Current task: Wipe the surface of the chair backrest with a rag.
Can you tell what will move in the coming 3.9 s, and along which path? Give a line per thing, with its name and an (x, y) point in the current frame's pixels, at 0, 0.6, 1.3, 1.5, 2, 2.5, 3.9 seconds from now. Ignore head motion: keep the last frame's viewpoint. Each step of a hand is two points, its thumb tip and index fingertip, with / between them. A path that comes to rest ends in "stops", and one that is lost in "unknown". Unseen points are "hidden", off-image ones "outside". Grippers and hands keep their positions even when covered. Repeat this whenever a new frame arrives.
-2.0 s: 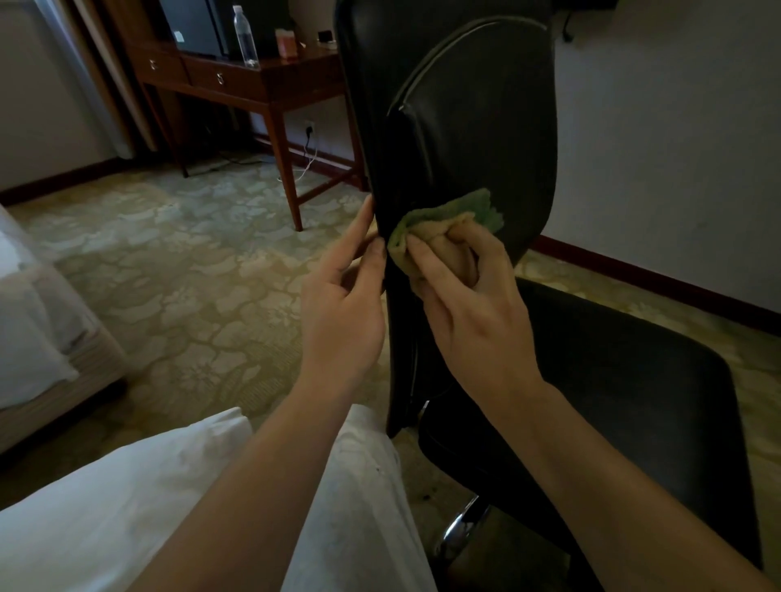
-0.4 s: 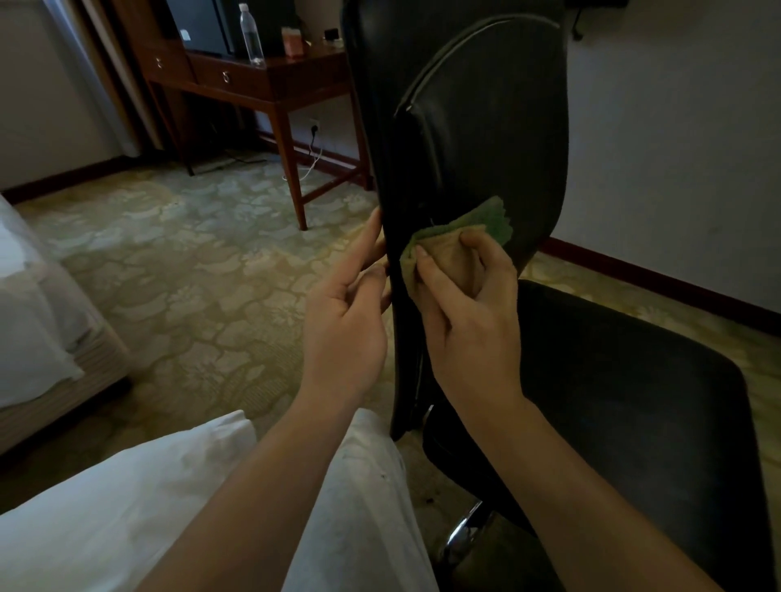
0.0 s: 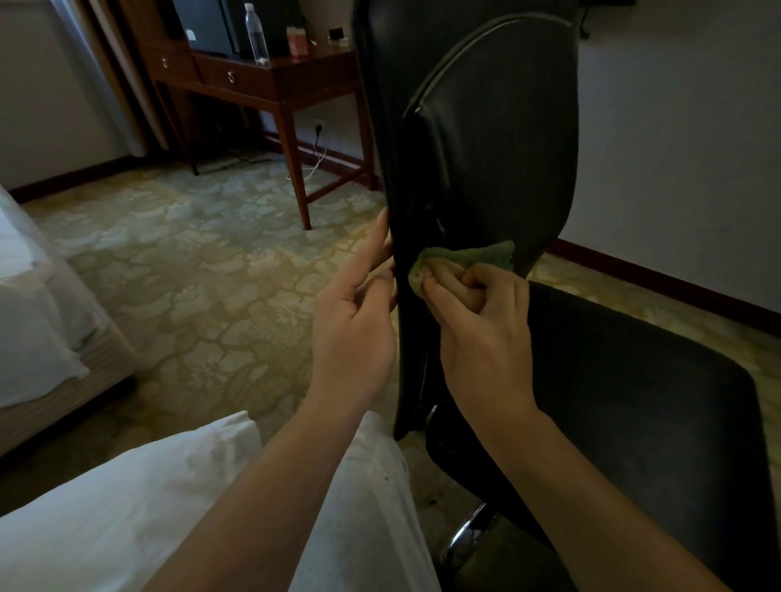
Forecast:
green and tan rag: (460, 253) (462, 260) (466, 268) (465, 261) (462, 254) (467, 280) (460, 296)
black leather swivel chair: (533, 285) (538, 295) (548, 306) (547, 304) (542, 305) (549, 318) (525, 316)

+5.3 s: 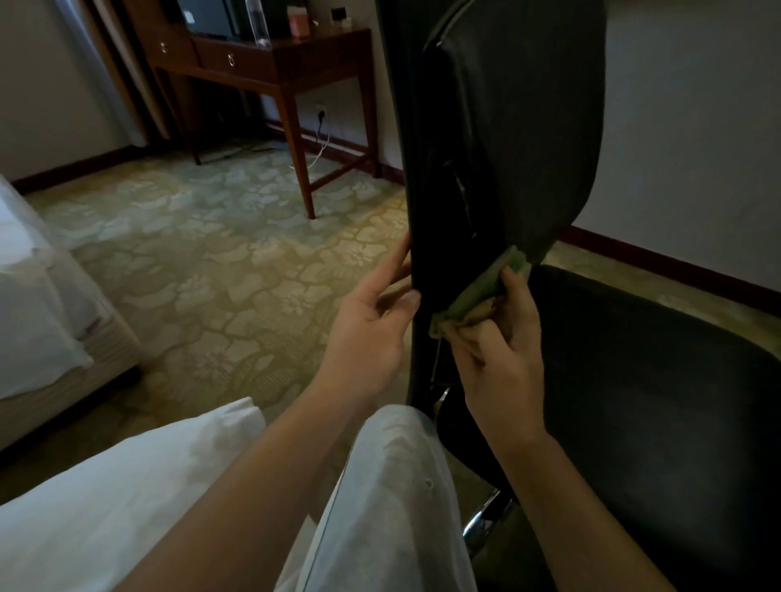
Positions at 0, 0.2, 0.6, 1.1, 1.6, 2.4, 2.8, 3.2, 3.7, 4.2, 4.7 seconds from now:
green and tan rag: hidden (489, 297) (478, 285) (466, 326) (451, 301) (454, 358) (442, 346) (455, 342) (444, 389) (436, 369) (476, 371)
black leather swivel chair: (552, 293) (570, 302) (564, 307) (546, 301) (547, 305) (535, 309) (532, 308) (535, 306) (534, 311) (532, 305) (534, 312)
left hand: (409, 293)/(413, 229) (411, 300)/(413, 230) (408, 318)/(413, 235) (412, 318)/(412, 234) (400, 314)/(418, 241) (392, 308)/(417, 251) (399, 321)/(417, 261) (425, 317)/(420, 267) (427, 315)/(421, 268) (427, 315)/(418, 269) (424, 325)/(417, 290)

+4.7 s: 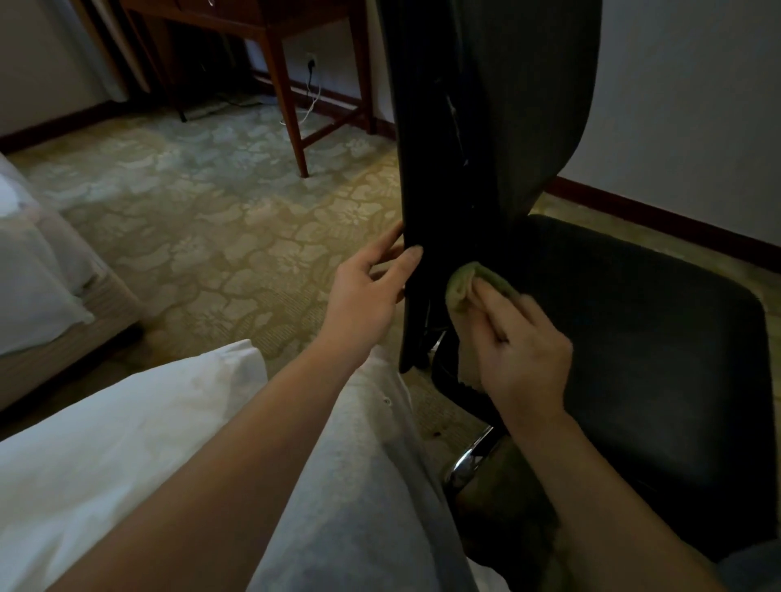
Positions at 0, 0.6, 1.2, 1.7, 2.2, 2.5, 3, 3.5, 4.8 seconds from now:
green and tan rag: (465, 297) (447, 345) (427, 344) (427, 323) (438, 334) (428, 336) (463, 343) (543, 165) outside
black leather swivel chair: (522, 238) (521, 235) (521, 242) (515, 248) (515, 251) (517, 247) (521, 246) (518, 216) (509, 62)
left hand: (414, 253)/(408, 221) (414, 259)/(407, 227) (417, 264)/(407, 230) (417, 262)/(405, 227) (418, 261)/(405, 229) (419, 260)/(405, 227) (423, 255)/(404, 223) (402, 133)/(403, 94) outside
right hand: (471, 305)/(475, 281) (455, 358)/(453, 338) (435, 348)/(435, 348) (435, 319)/(433, 317) (445, 340)/(444, 328) (434, 331)/(437, 339) (479, 346)/(471, 337) (560, 165)/(551, 153) outside

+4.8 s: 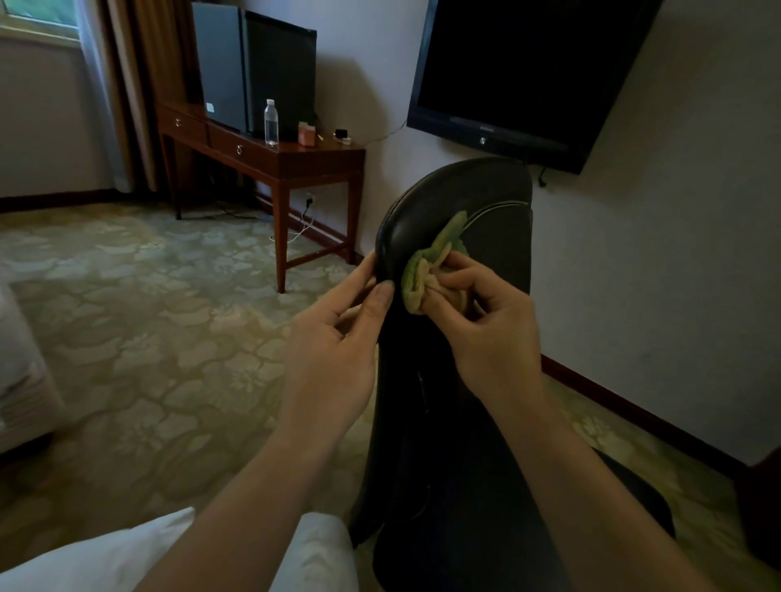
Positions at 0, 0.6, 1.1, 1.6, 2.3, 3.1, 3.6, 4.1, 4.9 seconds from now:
green and tan rag: (431, 269) (436, 260) (449, 247) (443, 242) (444, 252) (451, 245) (462, 230) (450, 241) (464, 234)
black leather swivel chair: (459, 413) (462, 394) (467, 397) (463, 394) (452, 391) (446, 390) (458, 386) (459, 387) (460, 378)
left hand: (387, 288)/(389, 246) (391, 280)/(384, 243) (392, 289)/(385, 251) (386, 283)/(377, 246) (395, 319)/(380, 255) (388, 324)/(378, 258) (395, 323)/(382, 260) stops
right hand: (422, 293)/(421, 281) (424, 284)/(429, 293) (435, 263)/(432, 260) (429, 263)/(430, 236) (426, 274)/(416, 260) (435, 259)/(429, 247) (449, 247)/(454, 221) (437, 266)/(435, 243) (465, 251)/(460, 234)

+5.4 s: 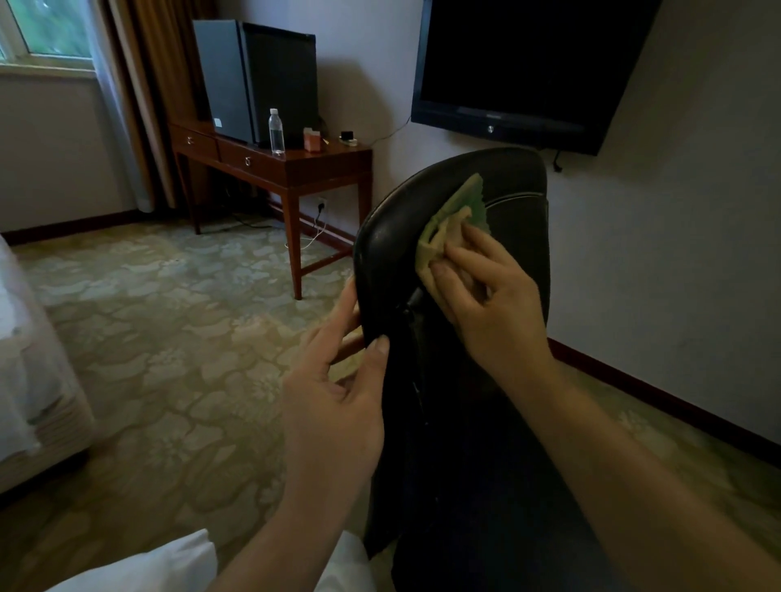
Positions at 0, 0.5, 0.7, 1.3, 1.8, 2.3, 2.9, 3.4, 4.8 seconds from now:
green and tan rag: (448, 237) (444, 240) (439, 250) (440, 242) (447, 230) (442, 237) (442, 233) (444, 233) (489, 196)
black leather swivel chair: (461, 409) (460, 413) (458, 415) (461, 416) (472, 408) (466, 402) (469, 403) (471, 404) (484, 378)
left hand: (381, 341)/(357, 276) (379, 340)/(350, 274) (379, 339)/(352, 277) (374, 335)/(348, 275) (381, 330)/(358, 269) (374, 323)/(353, 262) (375, 315)/(355, 259) (376, 316)/(357, 259) (376, 297)/(359, 240)
right hand: (436, 268)/(438, 228) (431, 260)/(431, 253) (425, 278)/(425, 272) (428, 260)/(426, 261) (428, 257)/(429, 264) (408, 270)/(409, 275) (416, 260)/(414, 267) (424, 263)/(420, 265) (465, 211)/(464, 210)

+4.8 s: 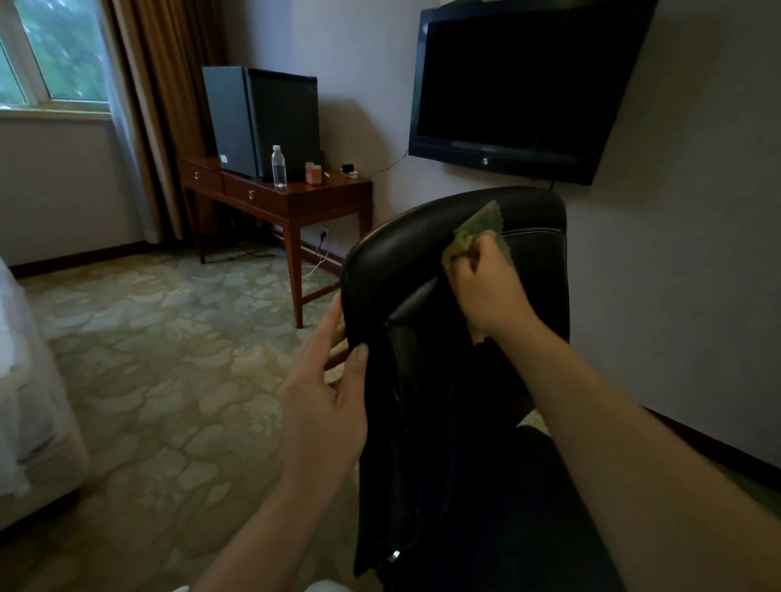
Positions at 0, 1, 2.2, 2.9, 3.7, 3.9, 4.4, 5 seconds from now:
green and tan rag: (475, 238) (485, 237) (692, 404) outside outside outside outside outside
black leather swivel chair: (469, 433) (477, 417) (730, 487) outside outside outside outside outside
left hand: (359, 345)/(339, 290) (367, 313)/(353, 264) (682, 334)/(703, 314) outside outside outside outside outside
right hand: (452, 254)/(450, 252) (460, 257)/(459, 268) (735, 371)/(707, 370) outside outside outside outside outside

